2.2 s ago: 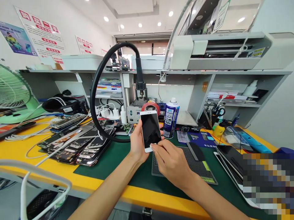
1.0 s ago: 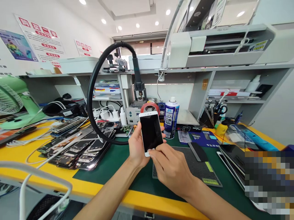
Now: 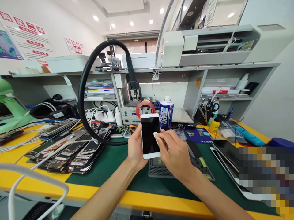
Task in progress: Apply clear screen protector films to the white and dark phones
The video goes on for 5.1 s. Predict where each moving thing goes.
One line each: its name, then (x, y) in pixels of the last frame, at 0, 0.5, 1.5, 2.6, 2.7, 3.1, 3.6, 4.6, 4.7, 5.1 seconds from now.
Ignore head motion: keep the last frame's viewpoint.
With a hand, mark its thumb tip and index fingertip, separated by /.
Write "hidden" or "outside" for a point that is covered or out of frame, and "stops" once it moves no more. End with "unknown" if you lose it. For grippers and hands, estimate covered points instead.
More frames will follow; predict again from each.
white smartphone: (151, 136) (151, 136) (157, 140) (145, 133) (145, 134) (146, 134) (145, 133) (160, 147) (160, 148) (162, 155)
small white cleaning wipe: (156, 134) (146, 147) (151, 140) (155, 140) (155, 140) (149, 147) (149, 148) (170, 127) (170, 126) (164, 130)
left hand: (143, 124)/(156, 124) (144, 125)/(158, 126) (150, 128)/(162, 129) (136, 123)/(151, 121) (136, 123)/(151, 120) (135, 123)/(152, 122) (136, 123)/(152, 122) (157, 130)/(171, 139) (158, 131)/(173, 142) (158, 131)/(174, 142)
right hand: (159, 138)/(156, 137) (155, 149)/(150, 153) (157, 145)/(153, 146) (158, 144)/(157, 146) (158, 144)/(157, 146) (151, 152)/(149, 153) (152, 153)/(149, 155) (173, 130)/(170, 130) (173, 130)/(170, 130) (168, 133)/(163, 133)

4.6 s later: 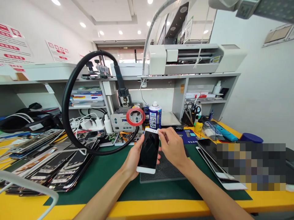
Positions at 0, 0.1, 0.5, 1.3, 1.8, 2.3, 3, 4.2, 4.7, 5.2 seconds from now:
white smartphone: (149, 151) (150, 152) (152, 159) (146, 146) (143, 148) (120, 186) (102, 169) (98, 170) (93, 170) (93, 170)
small white cleaning wipe: (158, 131) (158, 130) (153, 134) (136, 163) (149, 167) (157, 150) (157, 150) (156, 150) (156, 154) (160, 151)
left hand: (146, 135)/(160, 142) (147, 136)/(161, 145) (147, 136)/(162, 145) (137, 133)/(153, 138) (139, 132)/(150, 135) (116, 171)/(133, 166) (83, 178)/(98, 181) (98, 182)/(86, 170) unknown
right hand: (161, 133)/(159, 134) (161, 133)/(158, 134) (156, 137)/(152, 137) (140, 164)/(136, 167) (146, 164)/(147, 170) (157, 147)/(156, 152) (158, 148)/(156, 152) (155, 147)/(154, 152) (154, 151)/(154, 155) (159, 151)/(159, 155)

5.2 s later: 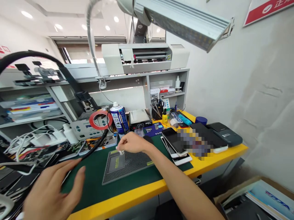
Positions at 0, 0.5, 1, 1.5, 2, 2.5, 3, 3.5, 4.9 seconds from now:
small white cleaning wipe: (120, 150) hidden hidden hidden hidden hidden hidden hidden (115, 146)
dark smartphone: (173, 139) (173, 139) (173, 139) (171, 137) (164, 137) (121, 164) (118, 165) (118, 165) (121, 164)
right hand: (118, 150)/(119, 154) (148, 127)/(148, 128) (159, 123)/(163, 121) (171, 139)/(175, 136) (164, 145)/(171, 135) (127, 178)/(124, 155) (124, 175)/(119, 156) (122, 176)/(118, 155) (116, 144)/(119, 147)

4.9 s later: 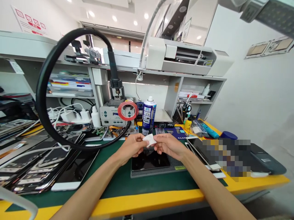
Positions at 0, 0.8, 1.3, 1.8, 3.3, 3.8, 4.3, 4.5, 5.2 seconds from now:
small white cleaning wipe: (149, 141) (152, 145) (157, 150) (160, 152) (165, 160) (160, 148) (161, 148) (165, 149) (161, 154)
left hand: (151, 143)/(147, 144) (148, 146)/(149, 146) (139, 137)/(139, 141) (140, 139)/(140, 143) (140, 145)/(142, 147) stops
right hand: (153, 139)/(152, 142) (155, 143)/(152, 146) (158, 148)/(158, 155) (165, 165)/(159, 155) (167, 184)/(163, 163) (157, 162)/(158, 149) (156, 161)/(155, 150) (161, 164)/(160, 152) (165, 166)/(159, 154)

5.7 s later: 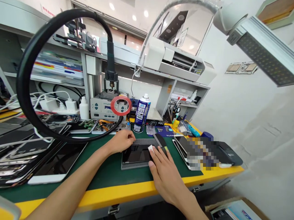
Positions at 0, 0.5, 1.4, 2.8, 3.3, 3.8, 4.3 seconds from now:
small white cleaning wipe: (151, 149) (140, 145) (154, 155) (149, 145) (136, 150) (118, 156) (143, 156)
right hand: (150, 163)/(149, 149) (134, 160)/(138, 145) (151, 174)/(152, 155) (147, 160)/(149, 146) (119, 162)/(125, 146) (113, 178)/(116, 159) (140, 177)/(141, 158)

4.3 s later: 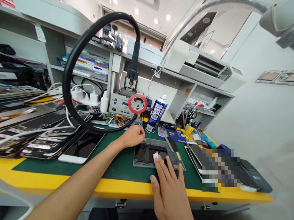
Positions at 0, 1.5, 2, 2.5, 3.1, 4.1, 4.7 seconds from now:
small white cleaning wipe: (156, 156) hidden hidden (162, 155) (166, 147) (134, 154) (178, 133)

